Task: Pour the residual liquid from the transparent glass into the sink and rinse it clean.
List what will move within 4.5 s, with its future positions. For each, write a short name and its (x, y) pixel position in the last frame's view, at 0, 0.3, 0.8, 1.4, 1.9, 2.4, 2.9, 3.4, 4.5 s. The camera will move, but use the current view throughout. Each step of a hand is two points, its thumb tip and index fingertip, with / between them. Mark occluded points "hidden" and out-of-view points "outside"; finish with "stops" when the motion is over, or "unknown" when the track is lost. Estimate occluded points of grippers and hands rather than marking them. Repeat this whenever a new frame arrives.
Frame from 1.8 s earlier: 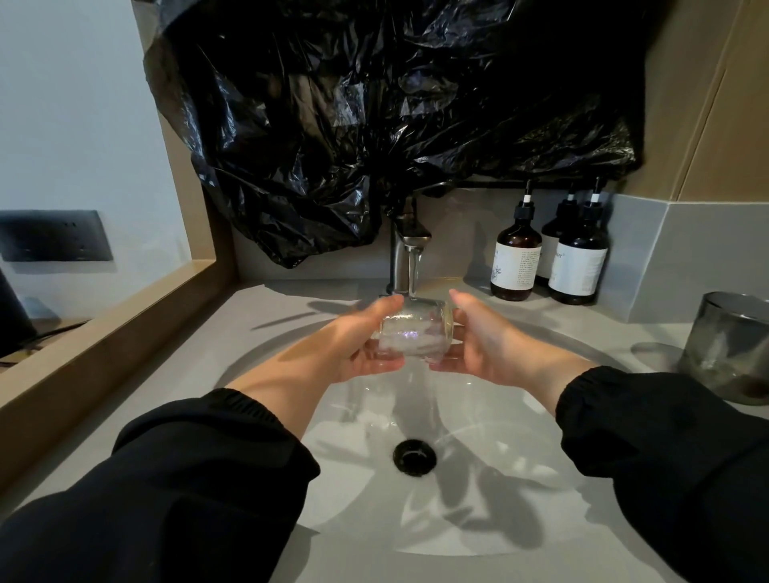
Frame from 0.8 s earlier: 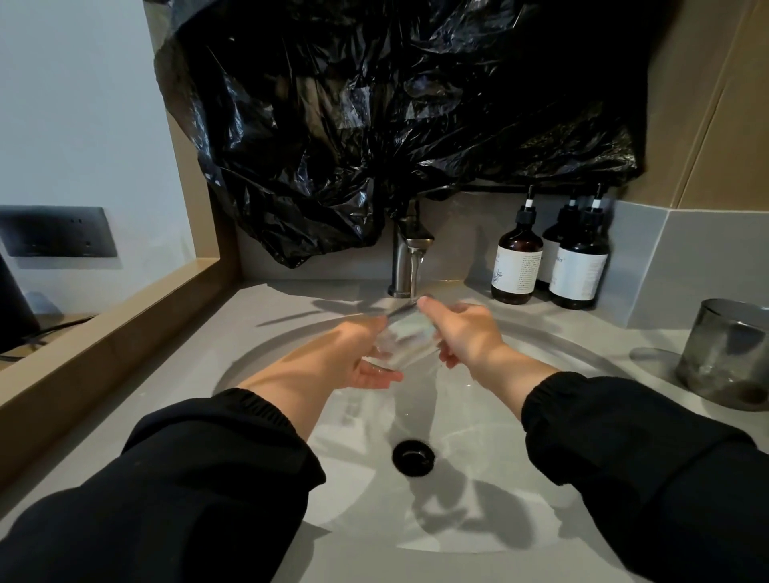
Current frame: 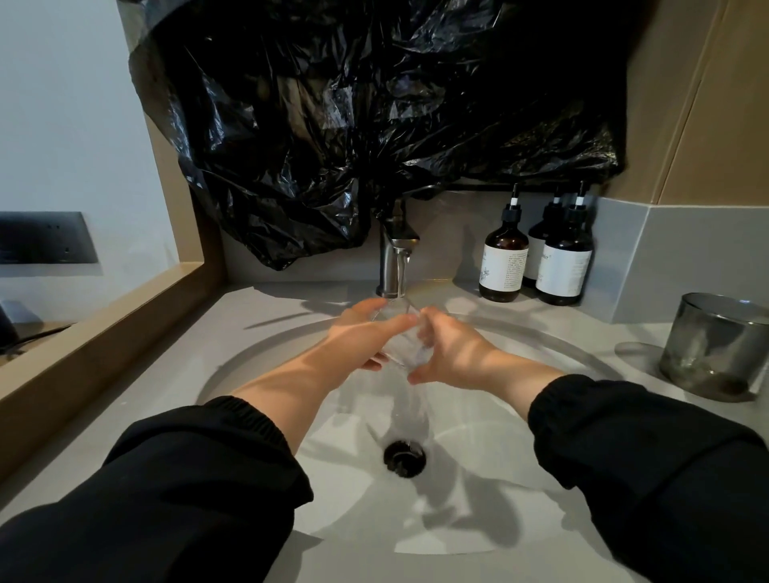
transparent drinking glass: (405, 335) (413, 332) (406, 337) (408, 348) (409, 328) (404, 334) (401, 337) (401, 330) (422, 320)
left hand: (416, 312)/(391, 297) (397, 312)/(390, 305) (378, 302)/(388, 318) (381, 331)/(386, 340) (390, 311)/(394, 308) (413, 319)/(404, 327) (424, 316)/(395, 302) (422, 353)/(404, 318) (417, 320)/(393, 287)
right hand: (401, 378)/(413, 330) (402, 375)/(415, 326) (397, 351)/(394, 355) (397, 324)/(394, 356) (393, 358)/(414, 321) (392, 373)/(408, 319) (434, 299)/(417, 342) (417, 302)/(400, 331) (441, 304)/(425, 339)

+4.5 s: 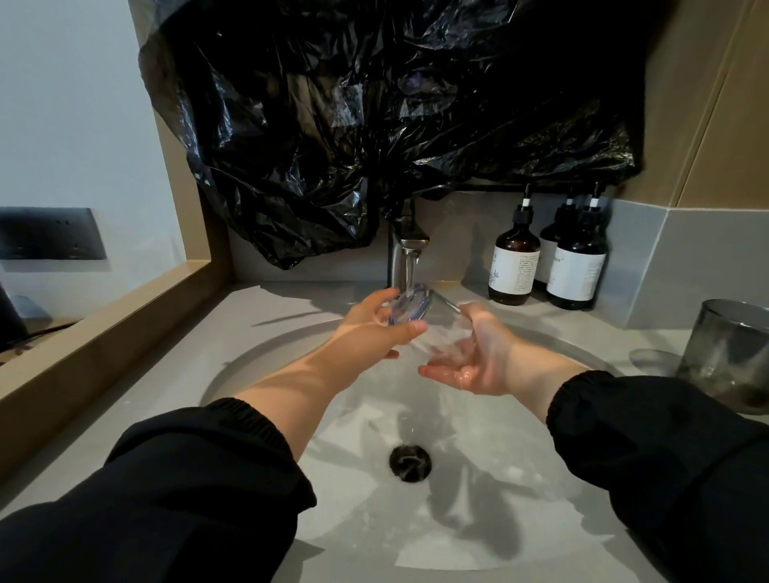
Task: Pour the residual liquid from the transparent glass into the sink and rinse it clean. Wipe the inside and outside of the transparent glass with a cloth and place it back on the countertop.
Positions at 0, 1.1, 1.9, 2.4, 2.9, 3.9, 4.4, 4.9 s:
transparent drinking glass: (430, 322) (405, 316) (408, 357) (398, 367) (527, 318) (717, 354) (554, 335) (412, 334)
brown cloth: hidden hidden hidden hidden hidden outside (728, 224) (477, 345)
left hand: (426, 322)/(401, 288) (429, 332)/(406, 324) (368, 331)/(420, 308) (373, 350)/(423, 328) (534, 349)/(476, 313) (750, 411)/(673, 320) (601, 367)/(539, 332) (422, 306)/(423, 327)
right hand: (449, 307)/(433, 342) (443, 257)/(457, 253) (427, 213)/(438, 196) (470, 286)/(475, 263) (590, 341)/(575, 294) outside (733, 230)/(731, 196) (480, 328)/(466, 287)

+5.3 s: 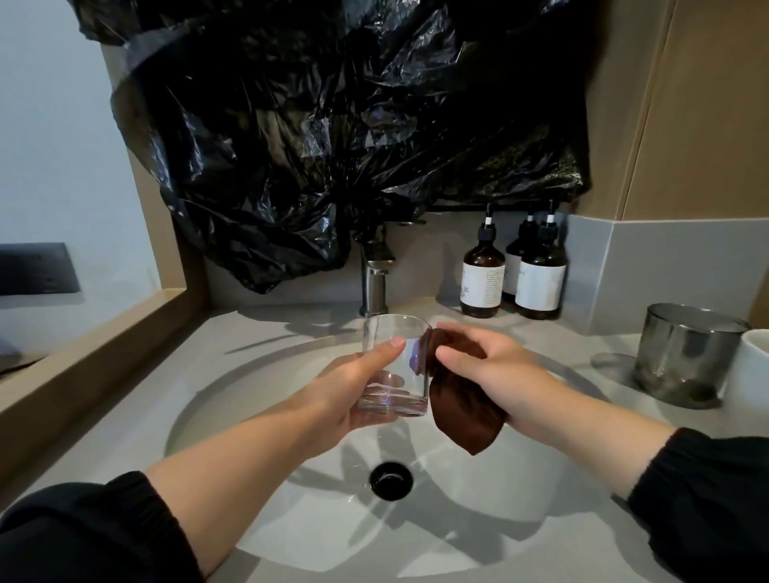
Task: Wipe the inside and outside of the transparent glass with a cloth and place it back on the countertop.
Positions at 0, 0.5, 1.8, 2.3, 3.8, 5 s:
transparent drinking glass: (395, 365) (386, 367) (391, 377) (387, 386) (385, 390) (404, 378)
brown cloth: (461, 392) (455, 393) (444, 378) (430, 419) (437, 460) (488, 373)
left hand: (405, 343)/(405, 360) (402, 339)/(394, 357) (378, 318)/(402, 367) (381, 326)/(399, 373) (379, 327)/(400, 377) (381, 322)/(420, 372)
right hand: (432, 350)/(430, 332) (445, 361)/(421, 355) (419, 345)/(429, 319) (392, 371)/(397, 364) (390, 405)/(389, 403) (453, 325)/(450, 319)

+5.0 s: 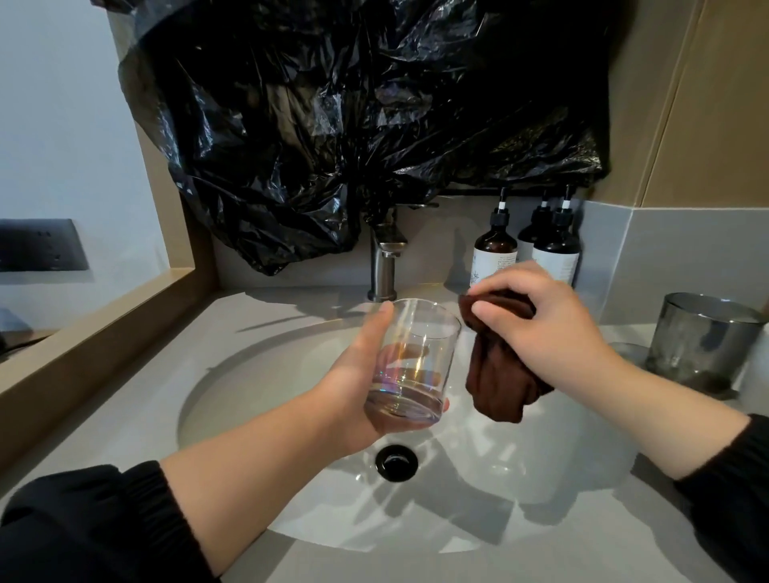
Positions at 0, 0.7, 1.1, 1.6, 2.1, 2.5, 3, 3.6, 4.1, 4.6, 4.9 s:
transparent drinking glass: (415, 362) (429, 377) (426, 375) (413, 361) (413, 363) (433, 373) (419, 372) (409, 366) (406, 358) (413, 368) (424, 388)
brown cloth: (501, 358) (505, 378) (481, 393) (471, 386) (501, 385) (527, 406) (500, 371) (454, 403) (464, 379) (488, 393) (537, 427)
left hand: (394, 305)/(431, 356) (445, 345)/(444, 368) (431, 328)/(441, 362) (422, 316)/(433, 363) (413, 315)/(440, 364) (437, 326)/(437, 342) (429, 328)/(421, 346) (418, 316)/(427, 345) (406, 311)/(418, 345) (413, 323)/(434, 359) (441, 342)/(452, 379)
right hand: (467, 310)/(464, 303) (451, 329)/(455, 330) (450, 329)/(446, 323) (445, 331)/(445, 334) (460, 325)/(450, 317) (463, 351)/(469, 354) (480, 310)/(492, 274) (430, 353)/(431, 350) (448, 343)/(446, 347) (455, 334)/(449, 322) (458, 373)/(462, 363)

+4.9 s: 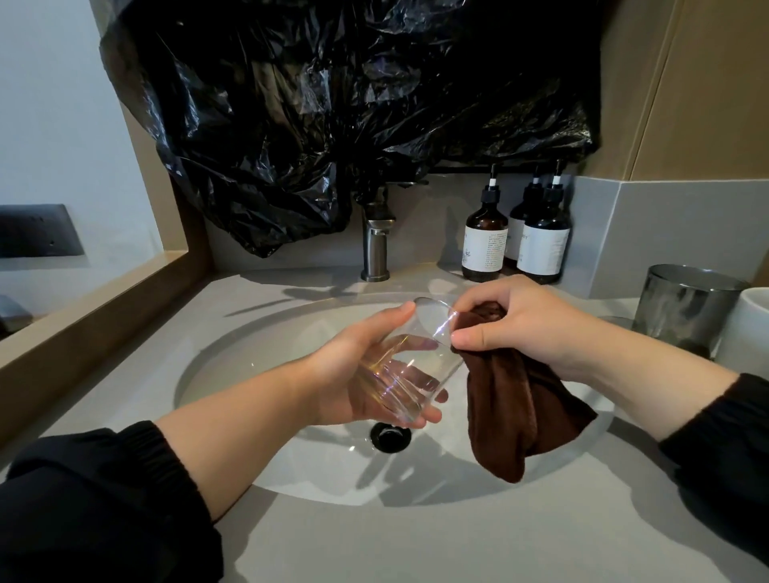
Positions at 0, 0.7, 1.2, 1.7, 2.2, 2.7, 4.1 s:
transparent drinking glass: (411, 359) (411, 358) (391, 337) (398, 328) (413, 344) (408, 336) (390, 307)
brown cloth: (517, 392) (492, 357) (434, 395) (471, 361) (498, 394) (484, 339) (470, 389)
left hand: (426, 313)/(440, 351) (421, 319)/(416, 337) (399, 293)/(411, 329) (391, 290)/(414, 324) (410, 304)/(425, 333) (423, 313)/(417, 324) (375, 271)/(411, 307)
right hand: (443, 343)/(446, 333) (470, 303)/(466, 275) (408, 358)/(400, 341) (461, 318)/(446, 307) (452, 328)/(452, 330) (452, 291)/(482, 258) (437, 324)/(433, 319)

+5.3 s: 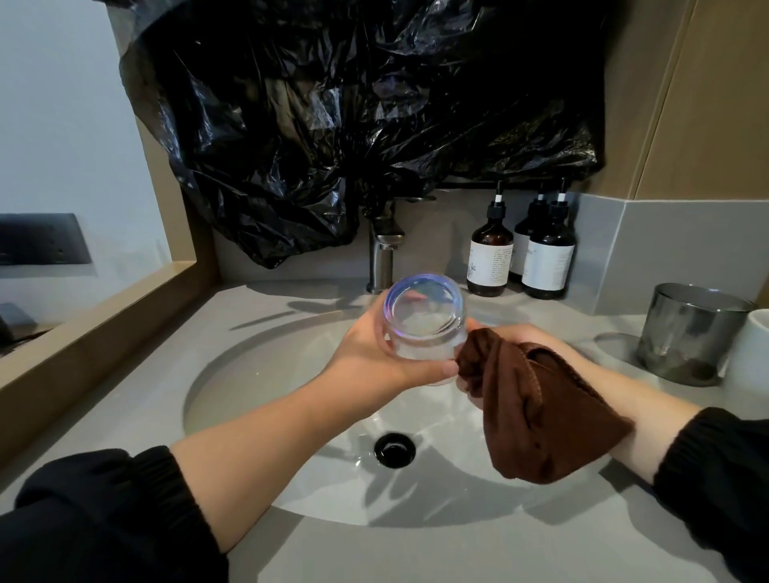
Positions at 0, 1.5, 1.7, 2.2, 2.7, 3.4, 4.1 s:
transparent drinking glass: (424, 325) (415, 407) (413, 422) (422, 368) (424, 369) (423, 360) (446, 378)
brown cloth: (535, 405) (489, 395) (477, 399) (496, 376) (491, 400) (497, 394) (521, 397)
left hand: (458, 375)/(427, 301) (451, 415)/(416, 407) (459, 418)/(427, 405) (453, 374)/(434, 369) (450, 400)/(429, 340) (454, 391)/(426, 323) (471, 427)/(456, 357)
right hand: (448, 332)/(445, 344) (470, 373)/(427, 366) (463, 371)/(413, 373) (484, 350)/(459, 330) (451, 338)/(451, 317) (450, 306)/(447, 334) (468, 341)/(475, 338)

